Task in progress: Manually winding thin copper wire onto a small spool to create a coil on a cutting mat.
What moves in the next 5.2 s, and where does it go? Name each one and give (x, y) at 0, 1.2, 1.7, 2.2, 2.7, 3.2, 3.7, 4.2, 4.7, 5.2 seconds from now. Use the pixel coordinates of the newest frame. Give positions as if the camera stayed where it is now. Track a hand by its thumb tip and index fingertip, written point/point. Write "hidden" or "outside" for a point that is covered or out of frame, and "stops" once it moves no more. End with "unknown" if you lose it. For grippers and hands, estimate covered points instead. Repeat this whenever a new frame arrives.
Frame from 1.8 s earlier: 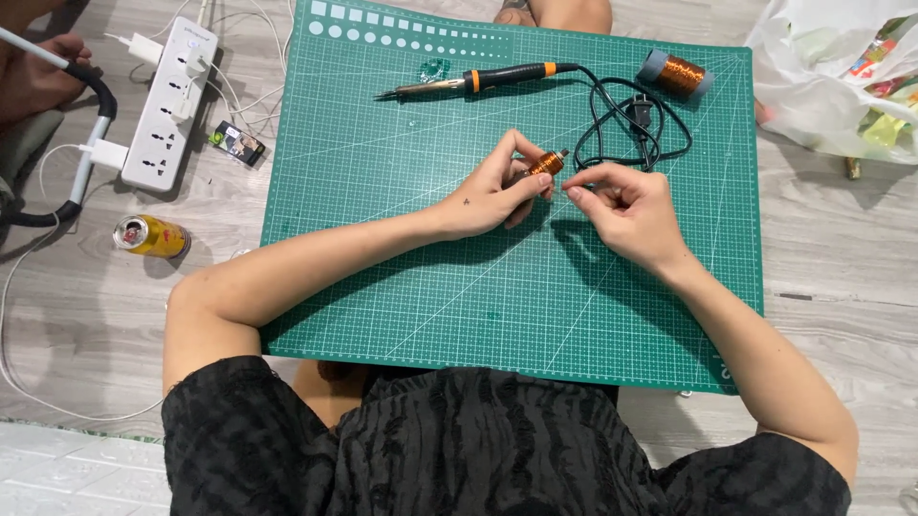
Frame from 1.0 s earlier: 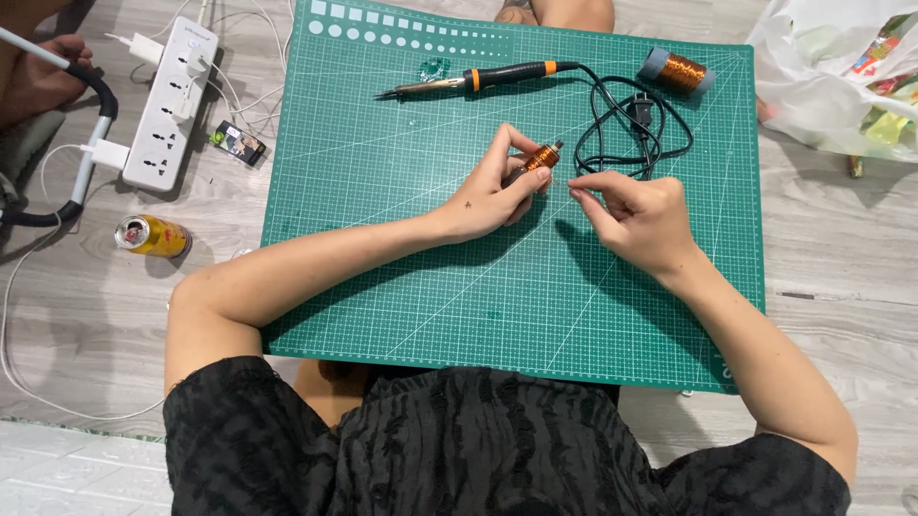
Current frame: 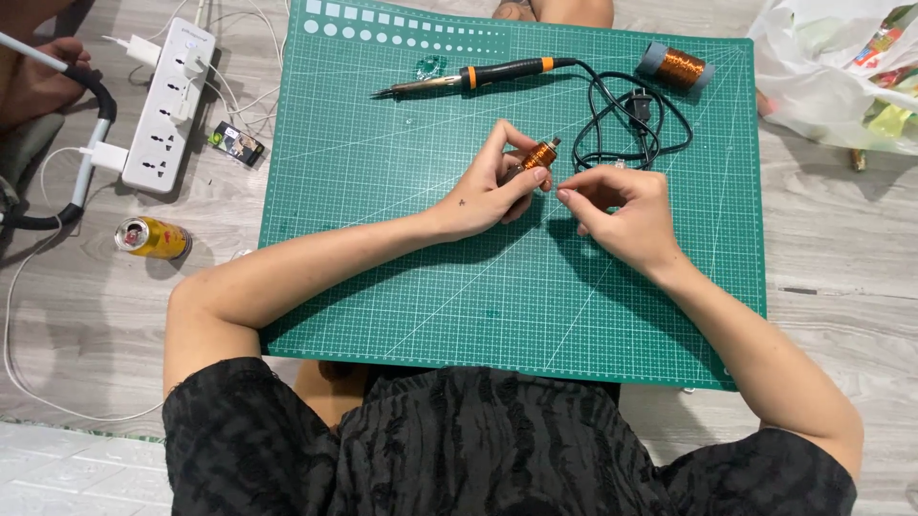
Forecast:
dark-handled tool with copper wire coil: (539, 156) (539, 159) (544, 160) (544, 163) (534, 171) (532, 175) stops
small copper wire bobbin: hidden hidden hidden hidden hidden (631, 108) (629, 125) (627, 141) (625, 155) (641, 233)
left hand: (539, 168)/(534, 149) (539, 167)/(534, 148) (539, 165)/(537, 150) (541, 164)/(552, 127) (539, 171)/(561, 167) (544, 176)/(557, 179) (539, 166)/(549, 175) (541, 166)/(551, 174) (541, 167)/(551, 177) (541, 171)/(548, 180)
right hand: (568, 195)/(562, 190) (567, 192)/(569, 176) (548, 181)/(562, 184) (570, 173)/(572, 184) (575, 176)/(574, 180) (582, 174)/(579, 187) (562, 191)/(561, 187) (568, 182)/(565, 177) (569, 183)/(567, 191) (585, 184)/(573, 187)

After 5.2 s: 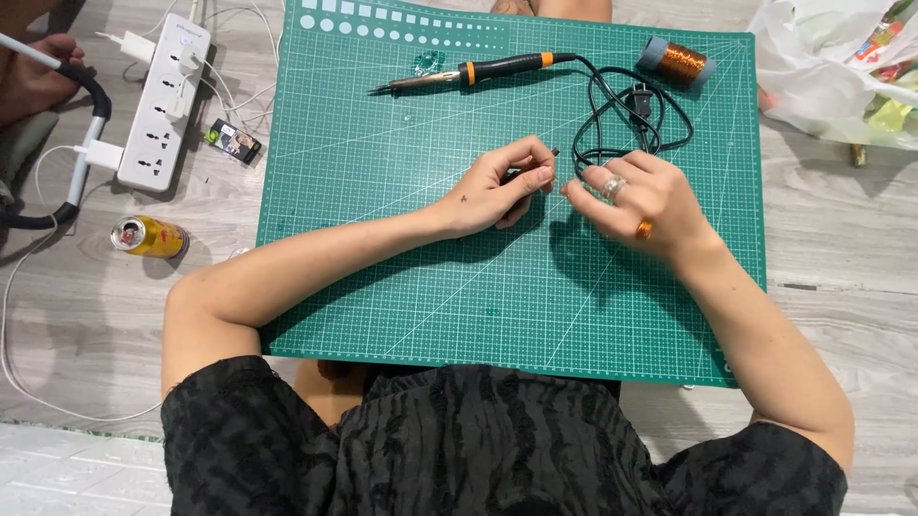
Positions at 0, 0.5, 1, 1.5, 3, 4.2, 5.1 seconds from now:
small copper wire bobbin: (644, 229) (638, 133) (595, 225) (595, 225) hidden hidden (582, 205)
right hand: (587, 181)/(576, 184) (595, 197)/(595, 193) (599, 174)/(595, 163) (597, 185)/(580, 162) (597, 187)/(583, 203) (569, 203)/(561, 202) (586, 195)/(590, 186)

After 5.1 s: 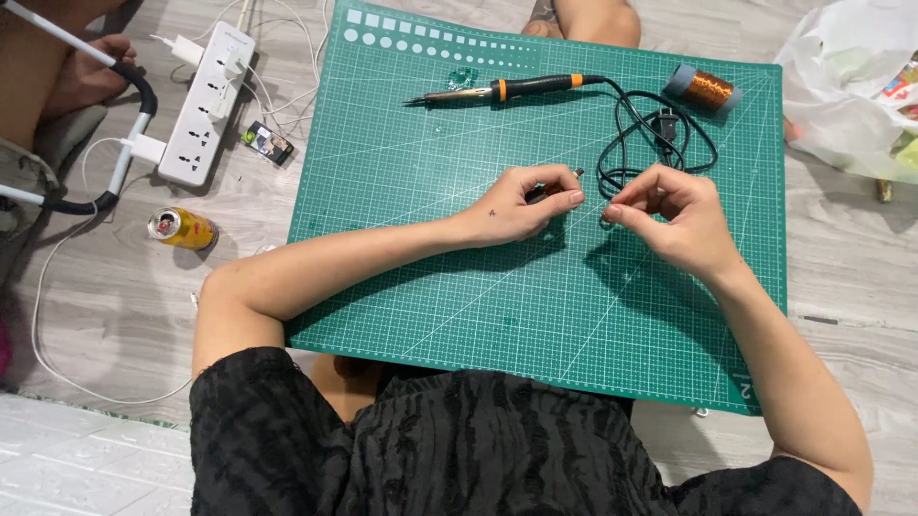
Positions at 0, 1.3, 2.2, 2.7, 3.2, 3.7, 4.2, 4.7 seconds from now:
dark-handled tool with copper wire coil: (552, 186) (558, 189) (557, 181) (556, 174) (560, 173) (565, 180) (568, 187) (574, 194)
small copper wire bobbin: (607, 222) hidden (605, 243) (611, 247) (617, 251) (603, 244) (609, 245) (608, 233)
left hand: (577, 187)/(579, 203) (579, 213)/(583, 213) (581, 201)/(572, 208) (578, 198)/(568, 207) (584, 197)/(580, 207) (583, 211)/(581, 215) (578, 224)/(575, 227) (581, 236)/(577, 235)
right hand: (611, 213)/(615, 204) (594, 220)/(600, 190) (604, 199)/(596, 186) (611, 197)/(600, 186) (610, 197)/(601, 190) (613, 199)/(610, 186) (612, 209)/(613, 217) (618, 223)/(617, 241)

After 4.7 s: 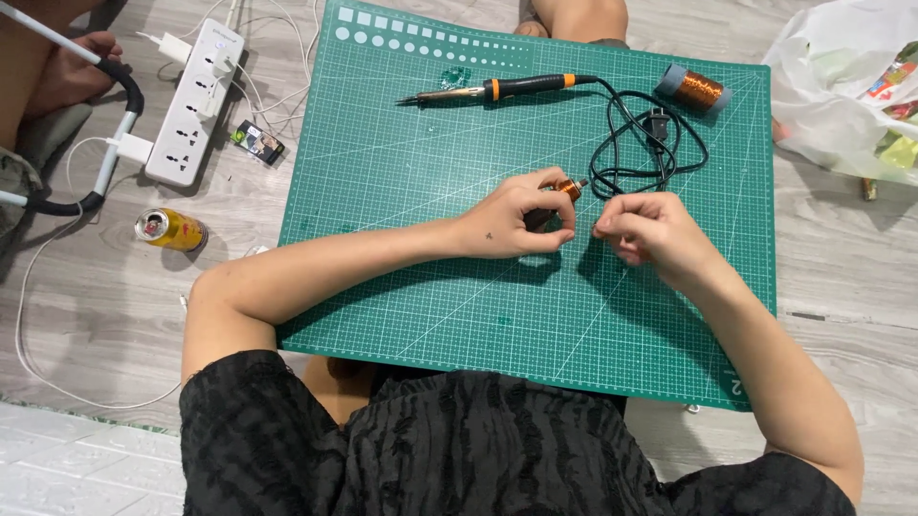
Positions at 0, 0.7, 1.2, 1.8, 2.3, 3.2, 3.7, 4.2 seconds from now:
dark-handled tool with copper wire coil: (562, 193) (559, 193) (561, 193) (555, 183) (558, 184) (538, 163) (540, 169) (552, 172)
small copper wire bobbin: (597, 232) (583, 230) (581, 234) (578, 237) (577, 251) (623, 224) hidden hidden
left hand: (570, 236)/(565, 234) (567, 222)/(563, 226) (558, 222)/(559, 231) (574, 218)/(573, 211) (573, 212)/(566, 218) (563, 183)/(556, 190) (538, 188)/(573, 165) (549, 196)/(570, 135)
right hand: (606, 222)/(605, 239) (600, 205)/(602, 212) (605, 212)/(605, 233) (616, 199)/(617, 222) (607, 200)/(602, 203) (614, 191)/(607, 202) (611, 217)/(608, 225) (579, 211)/(586, 175)

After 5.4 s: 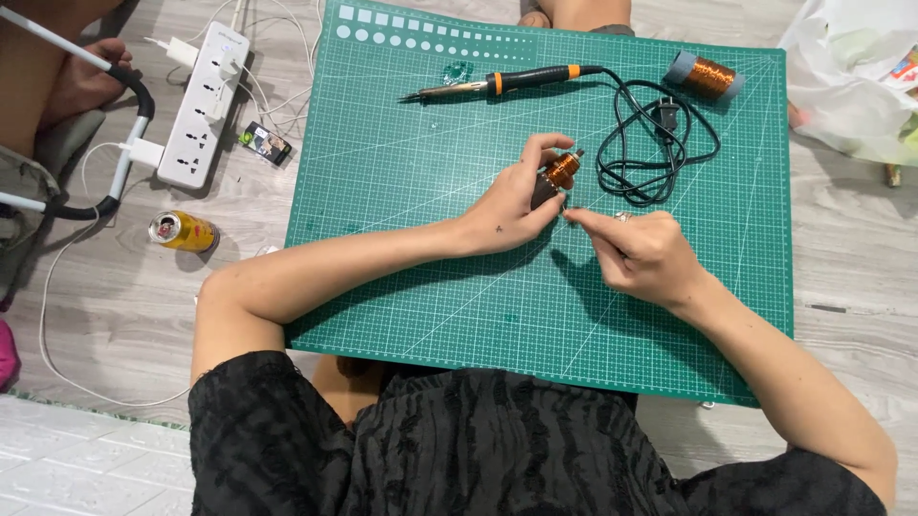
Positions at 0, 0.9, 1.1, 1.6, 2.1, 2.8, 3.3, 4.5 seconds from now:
dark-handled tool with copper wire coil: (559, 172) (582, 241) (582, 226) (580, 211) (582, 197) (567, 163) (590, 210) (582, 199)
left hand: (557, 193)/(572, 141) (560, 236)/(602, 235) (570, 228)/(595, 219) (574, 220)/(577, 197) (572, 210)/(576, 180) (566, 183)/(562, 149) (579, 224)/(591, 191) (571, 212)/(579, 184)
right hand: (596, 218)/(567, 211) (603, 212)/(579, 207) (604, 199)/(587, 195) (597, 196)/(595, 192) (596, 201)/(591, 205) (604, 200)/(578, 199) (616, 196)/(590, 194) (590, 211)/(589, 216)

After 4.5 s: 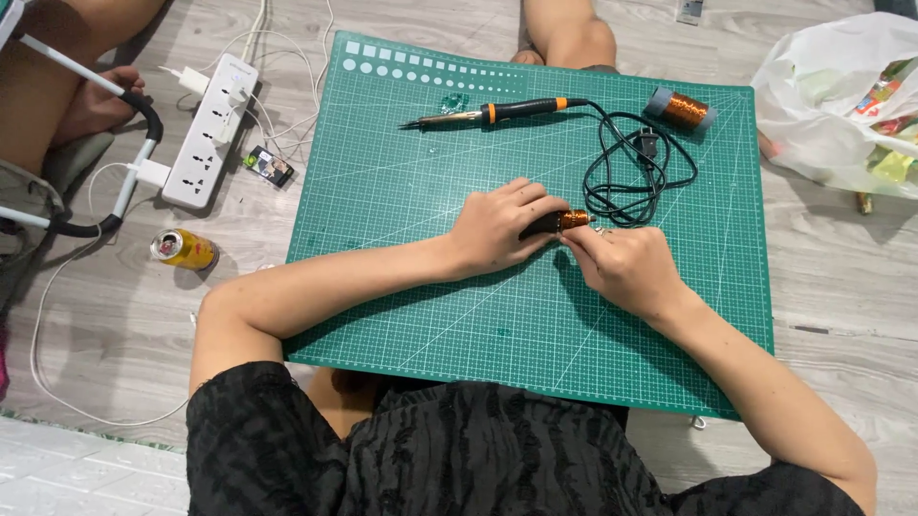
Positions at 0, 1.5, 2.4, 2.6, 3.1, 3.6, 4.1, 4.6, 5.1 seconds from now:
dark-handled tool with copper wire coil: (567, 221) (566, 222) (557, 235) (563, 227) (566, 220) (565, 218) (562, 214) (563, 205) (558, 196)
left hand: (556, 233)/(563, 207) (556, 229)/(572, 205) (563, 252)/(574, 204) (567, 242)/(562, 209) (564, 234)/(562, 203) (569, 230)/(559, 202) (563, 219)/(554, 207) (568, 214)/(558, 221) (560, 208)/(559, 213)
right hand: (574, 232)/(573, 236) (588, 230)/(574, 241) (567, 242)/(554, 217) (575, 236)/(559, 210) (577, 230)/(560, 205) (578, 231)/(560, 205) (564, 229)/(555, 201) (576, 224)/(581, 191) (583, 218)/(581, 184)

